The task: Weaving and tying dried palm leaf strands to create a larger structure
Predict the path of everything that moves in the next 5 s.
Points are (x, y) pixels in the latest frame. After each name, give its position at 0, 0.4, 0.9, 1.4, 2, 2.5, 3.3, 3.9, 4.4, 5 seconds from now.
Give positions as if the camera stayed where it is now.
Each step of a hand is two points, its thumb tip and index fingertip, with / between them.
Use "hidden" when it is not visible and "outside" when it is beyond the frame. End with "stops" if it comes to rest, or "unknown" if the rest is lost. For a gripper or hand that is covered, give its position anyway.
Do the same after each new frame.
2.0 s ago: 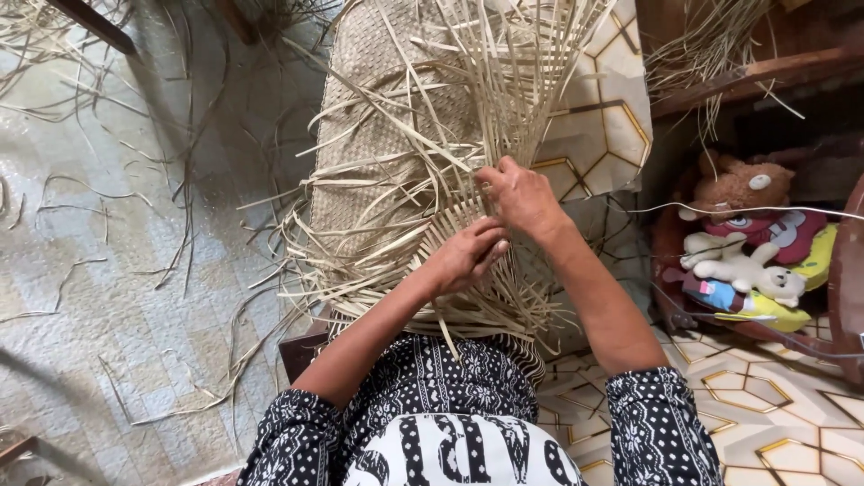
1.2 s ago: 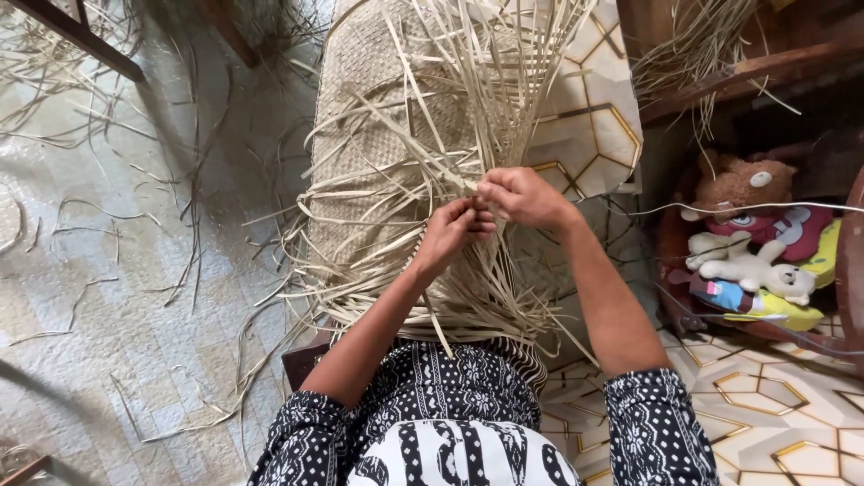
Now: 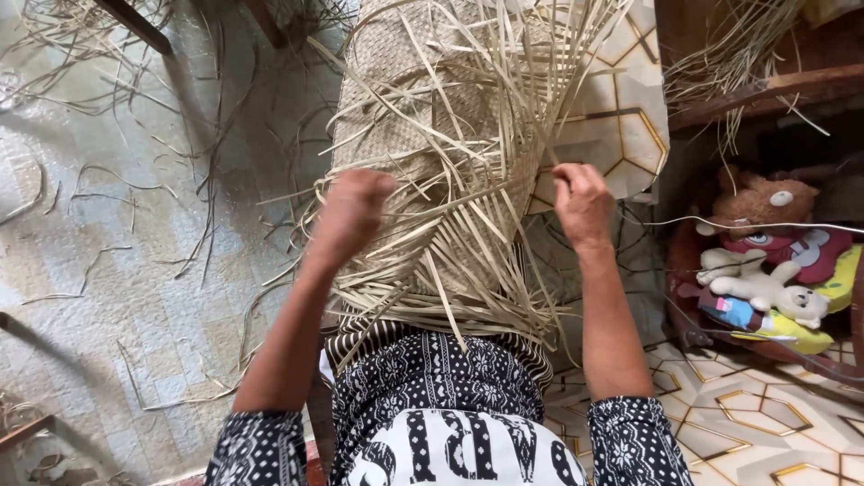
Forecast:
partly woven palm leaf piece with loose strands: (470, 200) (484, 194) (475, 187) (480, 189) (482, 189) (478, 194) (479, 194) (479, 194) (479, 195) (485, 191)
left hand: (389, 197)/(386, 199) (450, 216)/(451, 220) (442, 223)/(449, 223) (457, 220)/(455, 223) (461, 222)/(464, 217) (455, 220)/(456, 224) (461, 214)/(460, 214) (460, 217)/(455, 217) (469, 215)/(462, 222) (475, 214)/(474, 215)
right hand: (554, 182)/(554, 171) (489, 193)/(485, 189) (449, 188)/(446, 192) (484, 227)/(491, 237) (469, 195)/(464, 203) (462, 207)/(462, 199) (475, 207)/(473, 211) (471, 197)/(475, 208) (473, 224)/(479, 222) (486, 200)/(483, 204)

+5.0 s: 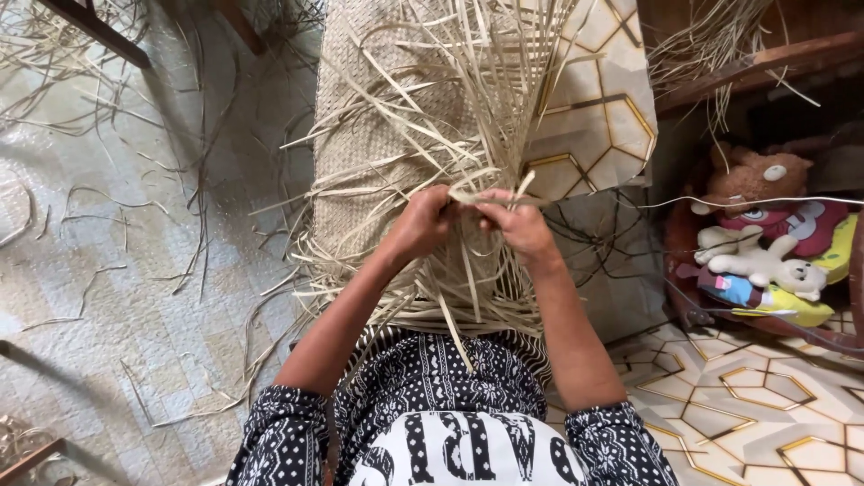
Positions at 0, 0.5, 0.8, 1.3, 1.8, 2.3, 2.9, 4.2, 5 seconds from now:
left hand: (461, 215)/(460, 216) (457, 216)/(458, 221) (455, 221)/(458, 220) (469, 213)/(468, 215) (469, 218)/(465, 217) (464, 208)/(465, 215) (471, 204)/(469, 209) (474, 200)/(472, 209) (478, 206)/(474, 209)
right hand: (470, 202)/(468, 205) (468, 197)/(467, 203) (453, 185)/(457, 194) (487, 222)/(494, 231) (461, 181)/(469, 182) (472, 210)/(478, 202) (479, 221)/(484, 227) (478, 213)/(488, 215) (477, 181)/(483, 178)

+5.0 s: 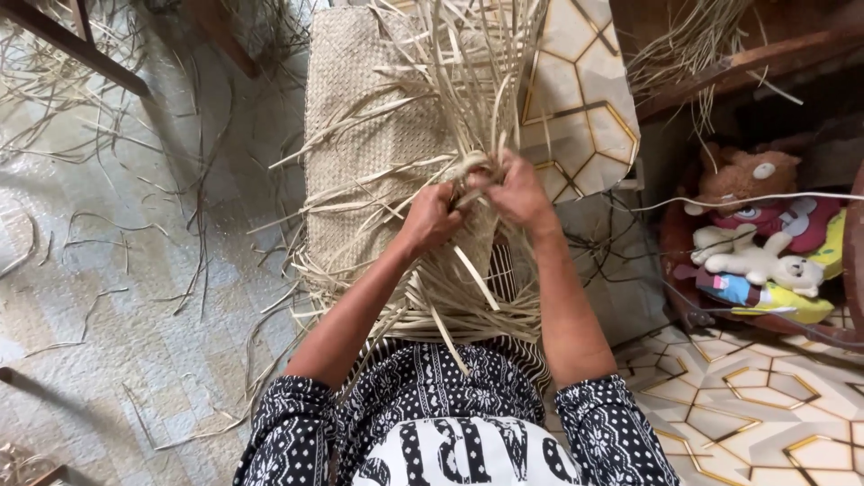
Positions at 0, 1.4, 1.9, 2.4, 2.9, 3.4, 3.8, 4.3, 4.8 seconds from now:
left hand: (465, 213)/(462, 217) (466, 199)/(467, 200) (464, 203)/(466, 200) (466, 195)/(469, 191) (464, 197)/(467, 186) (402, 124)/(412, 115) (154, 52)/(146, 58) (500, 244)/(506, 215) (504, 253)/(508, 241)
right hand: (460, 189)/(466, 186) (473, 185)/(480, 180) (462, 176)/(463, 173) (509, 206)/(534, 166) (471, 250)/(477, 207) (506, 297)/(508, 278) (554, 326)/(548, 308) (538, 203)/(530, 190) (473, 185)/(470, 194)

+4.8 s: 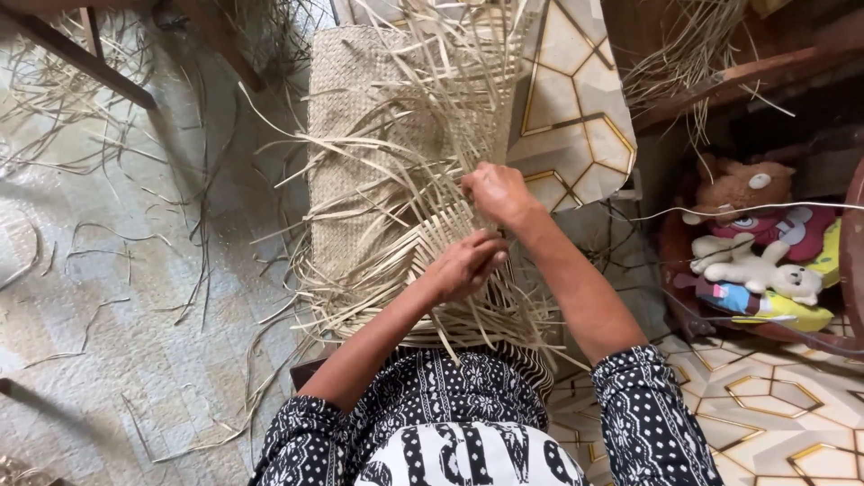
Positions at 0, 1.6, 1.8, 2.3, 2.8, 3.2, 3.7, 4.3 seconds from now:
left hand: (504, 260)/(508, 248) (10, 354)/(5, 381) (192, 359)/(173, 363) (412, 227)/(412, 219) (401, 89)/(407, 106) (447, 227)/(439, 236) (441, 234)/(451, 229) (450, 237)/(454, 238)
right hand: (473, 195)/(470, 204) (487, 206)/(486, 187) (499, 206)/(499, 196) (444, 273)/(434, 270) (441, 277)/(439, 273) (457, 273)/(454, 270) (443, 211)/(444, 215) (455, 253)/(457, 249)

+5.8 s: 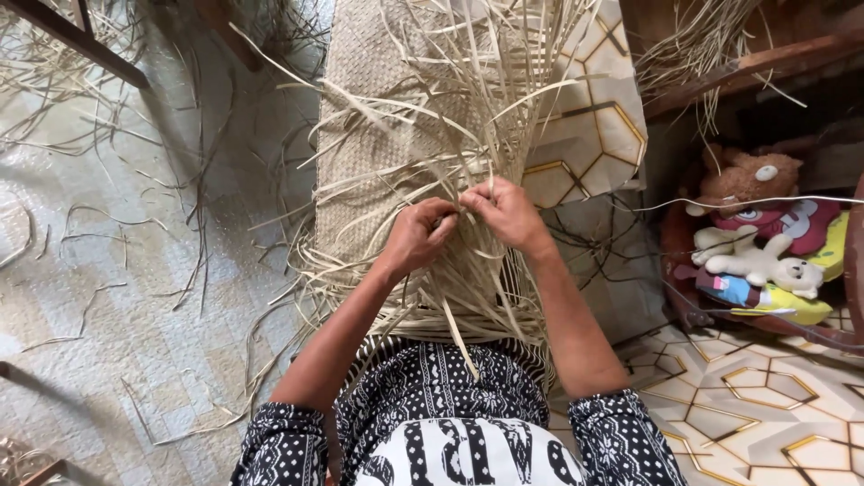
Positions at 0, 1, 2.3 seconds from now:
right hand: (465, 198)/(463, 201) (475, 230)/(476, 234) (467, 206)/(474, 209)

